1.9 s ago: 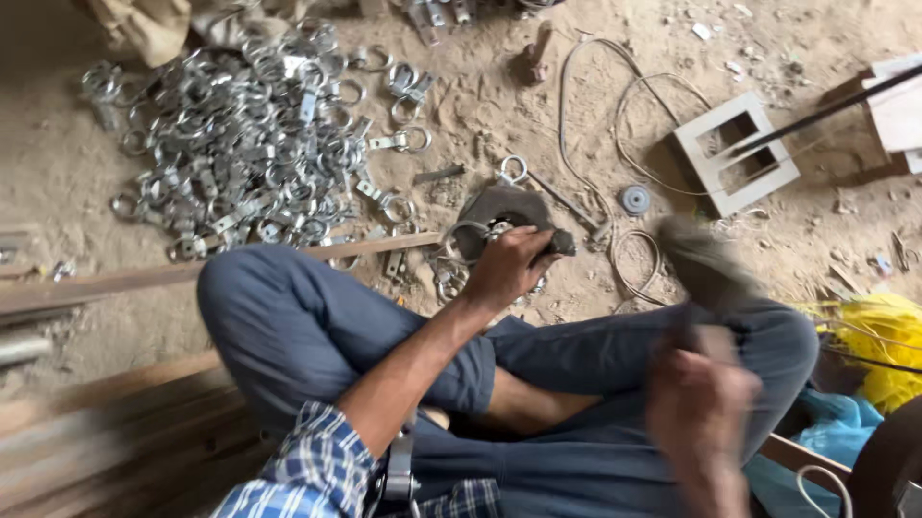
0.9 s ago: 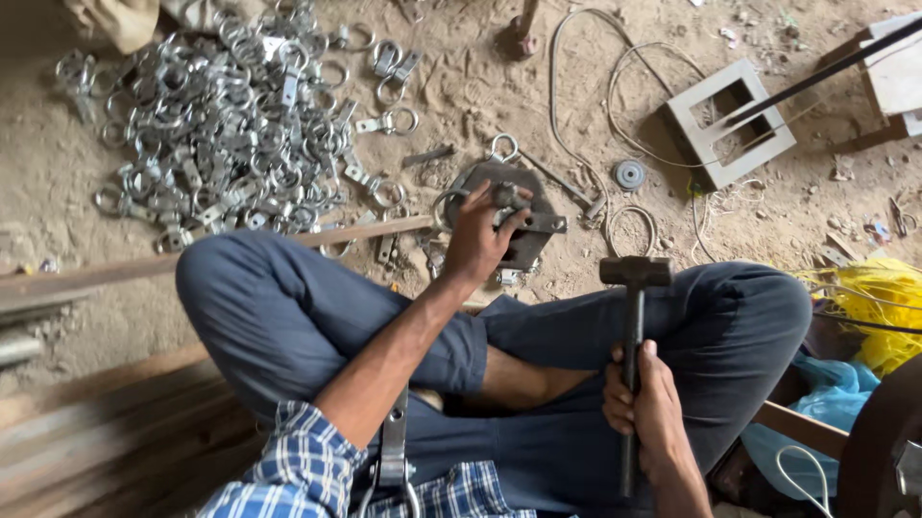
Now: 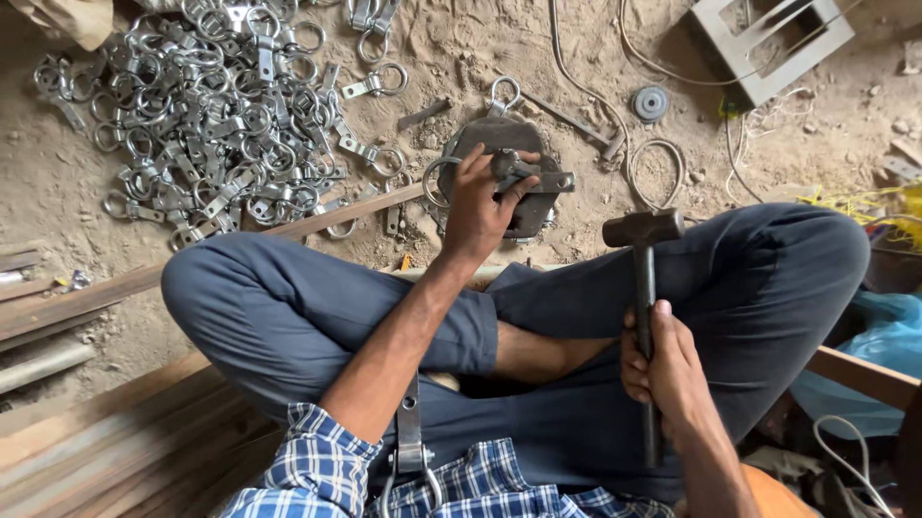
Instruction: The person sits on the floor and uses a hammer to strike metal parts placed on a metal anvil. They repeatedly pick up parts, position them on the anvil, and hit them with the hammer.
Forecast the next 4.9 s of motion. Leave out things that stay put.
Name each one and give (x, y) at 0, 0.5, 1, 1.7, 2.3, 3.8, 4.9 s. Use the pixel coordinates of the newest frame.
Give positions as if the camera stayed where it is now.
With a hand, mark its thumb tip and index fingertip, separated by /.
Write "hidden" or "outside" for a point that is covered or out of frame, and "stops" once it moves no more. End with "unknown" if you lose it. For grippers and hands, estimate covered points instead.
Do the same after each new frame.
dark steel hammer: (644, 295) (643, 297) (641, 296) (628, 273) (616, 275) (626, 274) (647, 312)
short steel punch: (504, 168) (507, 177) (511, 178) (539, 186) (545, 195) (541, 184) (495, 161)
steel strap bracket with ring: (497, 181) (500, 180) (502, 179) (493, 190) (483, 199) (493, 186) (504, 188)
left hand: (537, 180)/(536, 169) (541, 185)/(539, 171) (542, 189)/(541, 170) (544, 198)/(542, 169) (555, 201)/(544, 177) (557, 198)/(545, 173) (530, 171)/(513, 158)
right hand: (663, 303)/(625, 327) (663, 301)/(623, 330) (662, 300)/(619, 327) (632, 299)/(629, 322) (621, 294)/(604, 313) (630, 297)/(612, 313) (660, 323)/(625, 335)

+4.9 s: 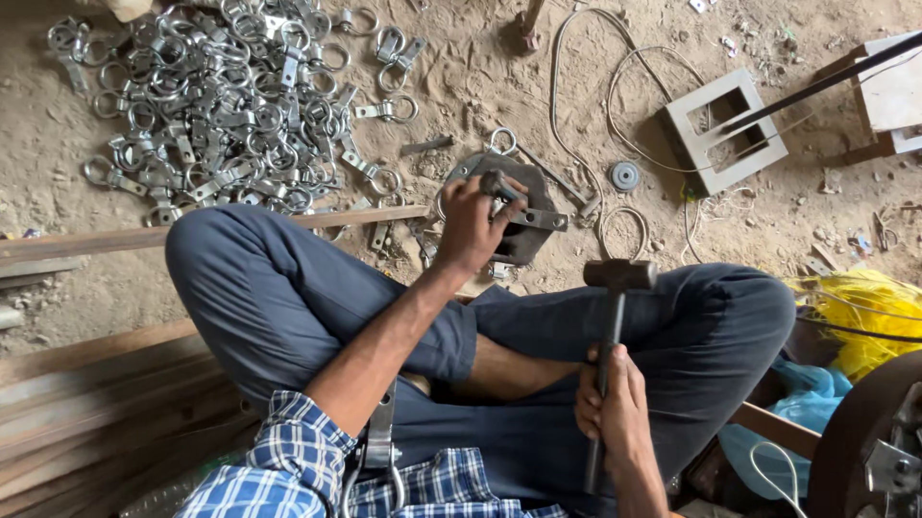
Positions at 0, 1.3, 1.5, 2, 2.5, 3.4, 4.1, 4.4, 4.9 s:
dark steel hammer: (611, 338) (568, 276) (599, 288) (642, 304) (646, 297) (648, 255) (618, 325) (612, 321) (607, 318)
short steel punch: (497, 189) (457, 157) (468, 158) (500, 202) (510, 194) (530, 204) (486, 179) (498, 182) (512, 187)
steel strap bracket with ring: (501, 213) (492, 203) (493, 203) (483, 199) (479, 193) (463, 201) stops
left hand: (527, 201)/(512, 189) (482, 169)/(485, 166) (489, 168)/(494, 166) (529, 204)/(527, 187) (529, 207)/(523, 195) (529, 218)/(527, 193) (509, 186)/(508, 173) (521, 195)/(518, 178) (524, 200)/(515, 183)
right hand: (621, 348)/(590, 358) (578, 269)/(565, 276) (611, 291)/(583, 302) (642, 317)/(616, 328) (648, 311)/(621, 323) (577, 303)/(575, 313) (627, 334)/(591, 341) (625, 328)/(590, 337) (623, 327)/(584, 335)

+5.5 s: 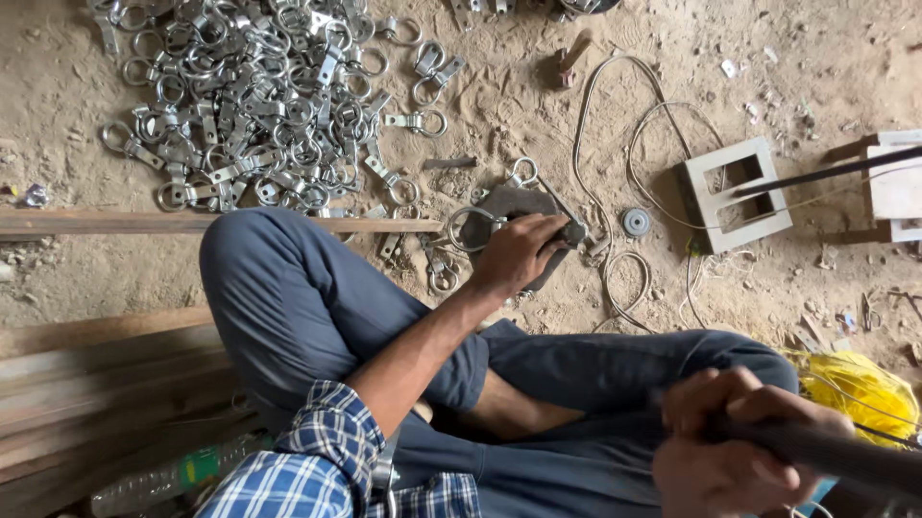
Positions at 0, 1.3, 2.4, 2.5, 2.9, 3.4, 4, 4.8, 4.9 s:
dark steel hammer: (821, 449) (621, 223) (614, 213) (615, 212) (618, 221) (610, 308) (663, 320) (661, 366) (661, 364)
short steel punch: (565, 235) (495, 195) (544, 224) (545, 226) (565, 237) (577, 233) (591, 227) (544, 217) (549, 219)
steel strap bracket with ring: (498, 226) (531, 229) (519, 215) (519, 216) (512, 220) (510, 218) (517, 208) (515, 229) (517, 229)
left hand: (565, 242)/(567, 216) (516, 204)/(520, 198) (570, 241)/(567, 224) (570, 242)/(567, 225) (565, 247)/(573, 221) (581, 248)/(580, 226) (570, 255)/(576, 227) (566, 236)/(563, 222) (567, 237)/(566, 223)
right hand: (694, 353)/(666, 362) (589, 241)/(603, 244) (578, 221)/(592, 243) (579, 221)/(594, 243) (594, 222)/(596, 247) (615, 337)/(597, 352) (638, 356)/(615, 363) (673, 377)/(635, 388) (674, 376)/(635, 387)

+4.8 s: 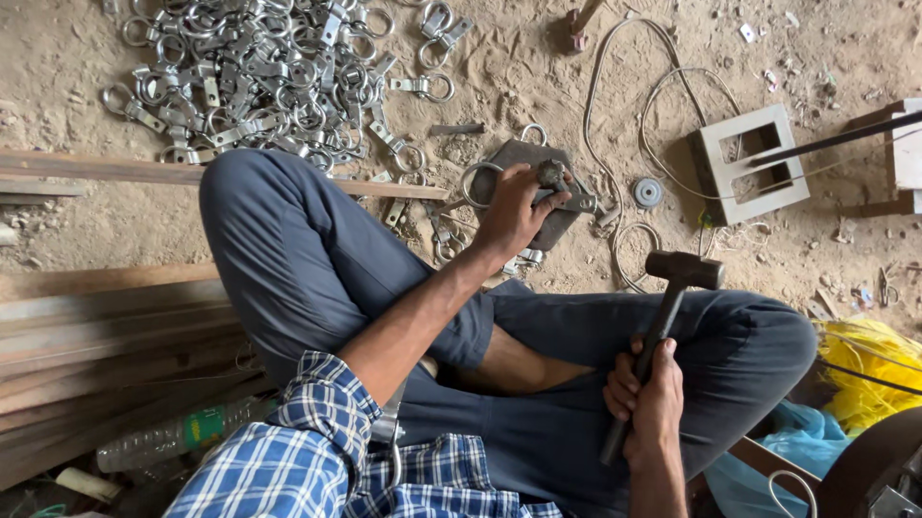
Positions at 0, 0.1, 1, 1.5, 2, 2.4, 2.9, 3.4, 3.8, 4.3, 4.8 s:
dark steel hammer: (660, 328) (660, 326) (643, 319) (619, 268) (697, 259) (629, 311) (631, 271) (651, 246) (649, 330) stops
short steel punch: (549, 178) (553, 181) (576, 196) (581, 206) (586, 206) (579, 207) (581, 205) (581, 204) (561, 193) (572, 349) (551, 353)
left hand: (570, 198)/(568, 184) (571, 199)/(571, 186) (576, 206)/(576, 180) (578, 210)/(582, 184) (585, 206)/(589, 181) (581, 215)/(581, 191) (581, 216)/(580, 190) (579, 214)/(584, 187) (572, 200)/(570, 187) (544, 330)/(554, 336) (533, 276)/(548, 265)
right hand: (672, 339)/(633, 350) (672, 338)/(633, 349) (658, 337)/(616, 349) (619, 296)/(592, 306) (707, 313)/(683, 314) (637, 332)/(602, 344) (621, 294)/(630, 287) (639, 289)/(642, 292) (664, 334)/(628, 343) stops

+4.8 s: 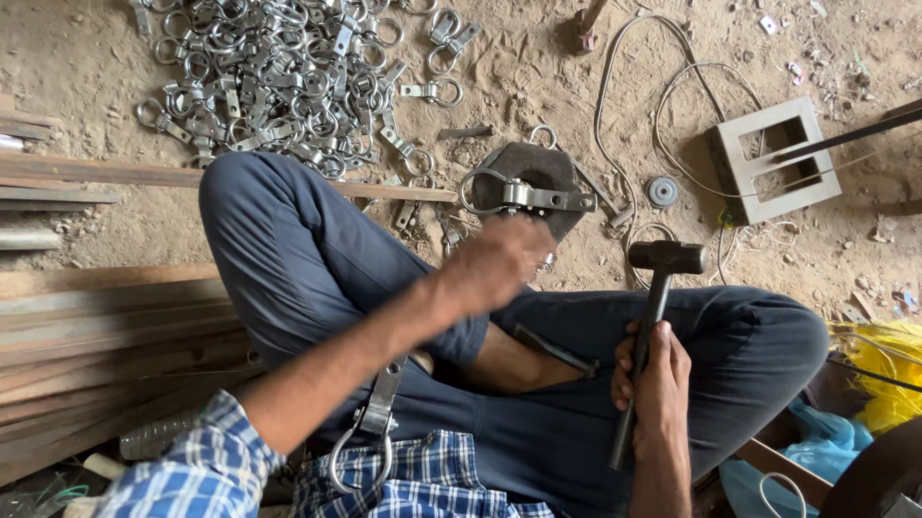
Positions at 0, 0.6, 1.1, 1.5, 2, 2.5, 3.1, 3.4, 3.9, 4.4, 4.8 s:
dark steel hammer: (651, 317) (637, 305) (717, 223) (584, 238) (613, 213) (631, 254) (610, 284) (611, 290) (621, 287) (621, 282) (591, 259)
steel strap bracket with ring: (521, 196) (519, 192) (508, 190) (500, 196) (502, 191) (503, 167) (490, 206) (504, 163) (570, 164) (570, 178) (501, 208)
left hand: (531, 267)/(546, 256) (477, 176)/(477, 176) (460, 178)/(464, 179) (457, 185)/(455, 179) (457, 180)/(463, 185) (473, 180)/(470, 170) (460, 240)/(445, 245) (493, 202)/(486, 202) (548, 210)/(552, 198) (549, 216)/(550, 211) (453, 220)/(461, 223)
right hand: (664, 321)/(628, 328) (635, 312)/(613, 326) (659, 265)/(653, 272) (588, 242)/(570, 254) (565, 234)/(565, 255) (629, 260)/(604, 278) (609, 291)/(587, 305) (611, 295)/(589, 308) (622, 293)/(597, 306) (622, 288)/(600, 302) (583, 272)/(570, 283)

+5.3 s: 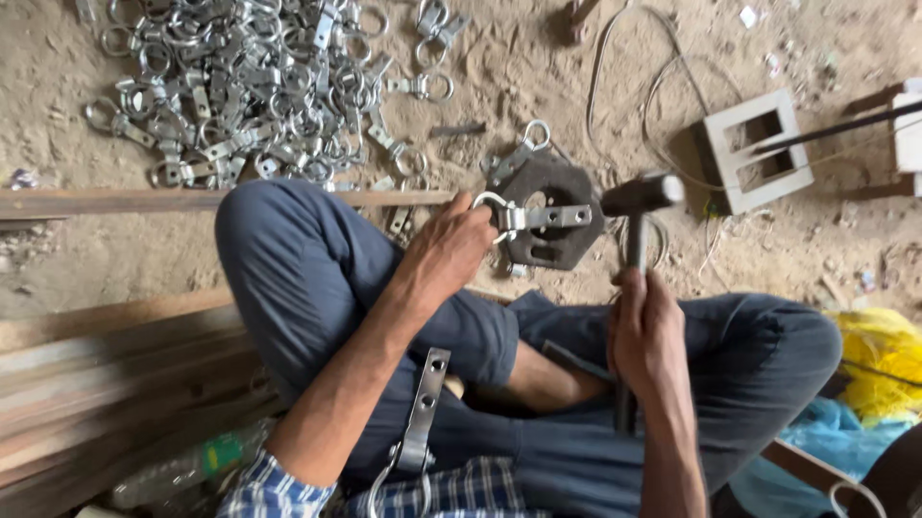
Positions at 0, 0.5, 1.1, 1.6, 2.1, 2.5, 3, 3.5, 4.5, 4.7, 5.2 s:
dark steel hammer: (635, 262) (624, 259) (615, 266) (593, 271) (634, 265) (629, 258) (631, 254) (609, 224) (547, 231) (554, 225) (570, 213)
steel strap bracket with ring: (523, 217) (531, 212) (521, 218) (519, 216) (529, 203) (532, 196) (523, 183) (492, 191) (498, 180) (507, 182) (490, 177)
left hand: (478, 236)/(483, 240) (478, 241)/(480, 245) (482, 234)/(483, 241) (482, 227)/(485, 230) (508, 228)/(496, 231) (513, 216)/(500, 221) (493, 181)/(481, 194) (462, 169)/(457, 198) (470, 152)/(467, 166) (485, 147)/(496, 173) (455, 147)/(479, 155)
right hand: (634, 271)/(614, 286) (615, 267)/(598, 275) (626, 283)/(601, 293) (596, 272)/(576, 290) (614, 270)/(618, 257) (601, 272)/(615, 258) (605, 258)/(606, 250) (591, 247)/(585, 252) (544, 254)/(553, 268) (554, 253)/(561, 232) (559, 249)/(586, 204)

